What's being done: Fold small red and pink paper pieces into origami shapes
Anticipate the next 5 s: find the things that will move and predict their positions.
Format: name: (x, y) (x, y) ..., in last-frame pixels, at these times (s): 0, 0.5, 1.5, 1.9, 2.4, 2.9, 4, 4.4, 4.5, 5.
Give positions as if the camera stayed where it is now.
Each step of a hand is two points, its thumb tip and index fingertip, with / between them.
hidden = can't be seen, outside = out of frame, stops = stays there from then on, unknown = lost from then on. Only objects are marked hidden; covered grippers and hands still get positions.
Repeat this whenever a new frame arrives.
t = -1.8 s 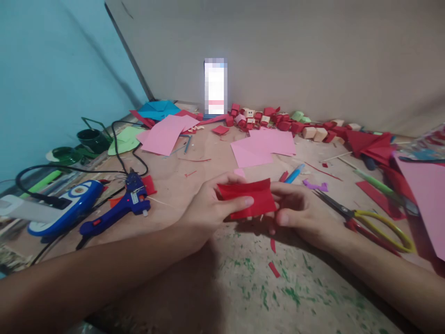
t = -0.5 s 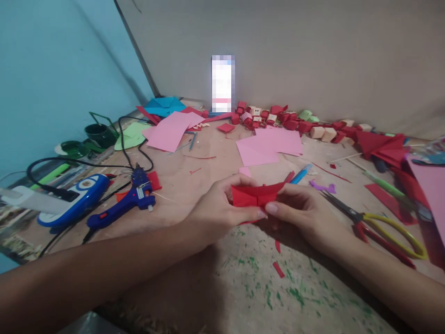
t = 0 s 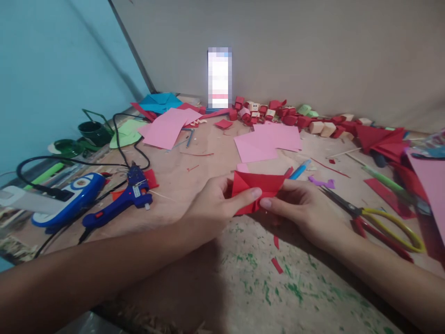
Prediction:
red origami paper: (256, 188) (256, 189) (257, 189) (256, 185) (257, 190) (256, 189) (254, 186) (254, 180) stops
left hand: (265, 192)/(262, 191) (263, 193)/(261, 206) (260, 193)/(261, 201) (259, 190)/(258, 201) (264, 194)/(264, 208) (261, 191)/(260, 201) (256, 190)/(252, 201) (255, 180)/(248, 169) stops
right hand: (258, 202)/(254, 195) (259, 201)/(260, 204) (263, 196)/(263, 203) (264, 195)/(263, 207) (258, 203)/(260, 221) (250, 213)/(260, 225) (278, 195)/(281, 190) (272, 195)/(277, 188) (272, 194)/(276, 188) (269, 192)/(271, 191)

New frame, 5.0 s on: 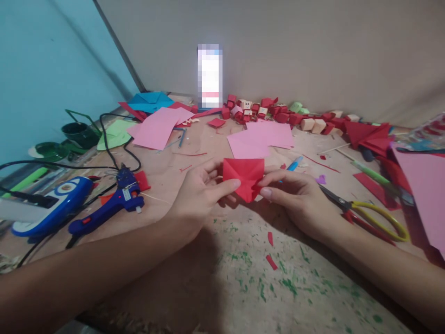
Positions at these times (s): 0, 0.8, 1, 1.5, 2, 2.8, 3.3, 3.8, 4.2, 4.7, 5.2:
red origami paper: (244, 177) (243, 185) (242, 186) (243, 187) (246, 192) (240, 184) (239, 182) (244, 192) (247, 197) (243, 186) (249, 191)
left hand: (247, 181)/(240, 167) (257, 202)/(256, 185) (257, 199)/(256, 193) (257, 199)/(254, 207) (256, 202)/(255, 211) (250, 189)/(248, 204) (249, 188)/(245, 204) (257, 202)/(249, 212) (258, 206)/(251, 215) (253, 194)/(244, 206) (252, 187)/(249, 179)
right hand: (261, 190)/(263, 188) (254, 186)/(253, 194) (253, 188)/(253, 198) (252, 191)/(253, 198) (257, 188)/(258, 200) (256, 195)/(257, 203) (254, 193)/(255, 206) (256, 194)/(260, 209) (259, 189)/(261, 197) (255, 190)/(259, 203) (255, 196)/(260, 201)

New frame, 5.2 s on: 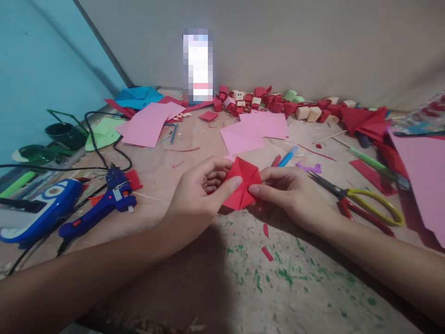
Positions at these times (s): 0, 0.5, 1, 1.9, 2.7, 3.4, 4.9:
red origami paper: (241, 184) (239, 190) (237, 194) (241, 195) (240, 197) (241, 200) (238, 206)
left hand: (244, 180)/(241, 171) (238, 180)/(232, 176) (239, 178)/(230, 177) (245, 186)/(248, 176) (247, 184)/(247, 180) (248, 186)/(250, 187) (244, 187)/(248, 193)
right hand: (247, 188)/(253, 193) (246, 188)/(251, 196) (243, 196)/(248, 201) (245, 190)/(252, 199) (243, 194)/(251, 205) (243, 192)/(252, 206) (243, 201)/(248, 215)

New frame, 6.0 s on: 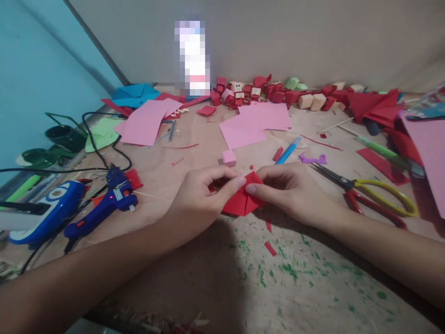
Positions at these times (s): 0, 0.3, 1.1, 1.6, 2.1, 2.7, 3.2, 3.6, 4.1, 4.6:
red origami paper: (242, 196) (247, 189) (252, 179) (260, 172) (257, 180) (244, 164) (240, 174) stops
left hand: (244, 180)/(248, 188) (244, 176)/(245, 186) (237, 169)/(242, 168) (245, 186)/(256, 185) (251, 185)/(247, 168) (249, 175)/(240, 170) (252, 175)/(247, 177) (243, 165)/(241, 174) (240, 163)/(236, 175) (241, 164)/(240, 174)
right hand: (244, 186)/(251, 200) (248, 181)/(252, 189) (253, 171)/(253, 181) (259, 165)/(259, 173) (253, 173)/(253, 184) (248, 187)/(244, 174) (249, 180)/(248, 180) (251, 187)/(246, 188) (258, 183)/(245, 177) (251, 186)/(242, 184)

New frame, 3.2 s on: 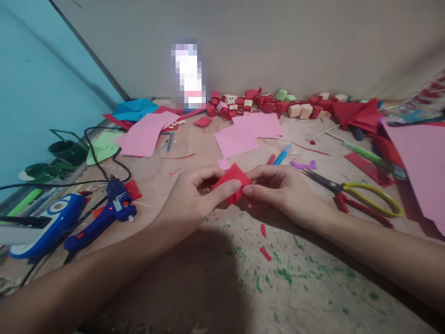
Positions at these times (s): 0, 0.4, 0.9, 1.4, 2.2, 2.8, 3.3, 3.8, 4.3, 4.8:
red origami paper: (233, 182) (231, 181) (231, 181) (230, 181) (230, 186) (232, 190) (232, 192) (231, 191) (234, 196) (235, 195)
left hand: (243, 183)/(239, 185) (235, 174)/(234, 182) (232, 172)/(230, 183) (233, 172)/(234, 181) (234, 175)/(233, 183) (240, 180)/(237, 186) (239, 183)/(239, 189) (240, 189)/(239, 193) (242, 196)/(244, 197) (242, 193)/(242, 195)
right hand: (240, 187)/(241, 187) (242, 194)/(239, 195) (248, 190)/(237, 185) (242, 193)/(234, 191) (242, 189)/(243, 192) (237, 195)/(239, 200) (235, 195)/(242, 199) (242, 185)/(241, 186) (243, 185)/(245, 190) (243, 180)/(248, 193)

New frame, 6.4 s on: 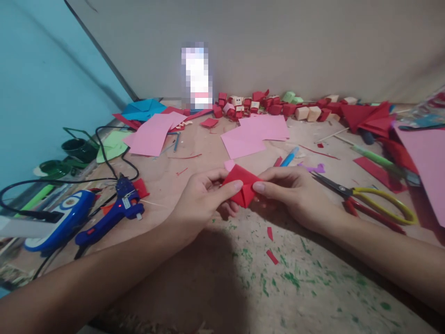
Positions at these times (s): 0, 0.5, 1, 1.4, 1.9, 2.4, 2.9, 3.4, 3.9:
red origami paper: (242, 185) (244, 188) (246, 187) (247, 188) (246, 191) (248, 189) (248, 191) (245, 190) (247, 187)
left hand: (247, 183)/(243, 188) (250, 188)/(247, 190) (249, 185)/(245, 186) (250, 189)/(241, 179) (251, 191)/(240, 183) (237, 181)/(244, 182) (251, 195)/(242, 186) (244, 190)/(244, 191) (249, 186)/(247, 187)
right hand: (251, 186)/(256, 191) (249, 191)/(256, 195) (252, 184)/(255, 188) (253, 184)/(254, 190) (252, 188)/(248, 186) (256, 183)/(246, 181) (252, 187)/(242, 185) (254, 185)/(244, 183) (252, 184)/(248, 184)

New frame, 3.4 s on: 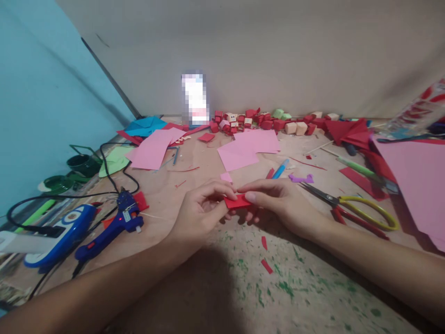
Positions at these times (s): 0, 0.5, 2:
left hand: (237, 201)/(237, 202) (241, 197)/(240, 198) (236, 191)/(237, 203)

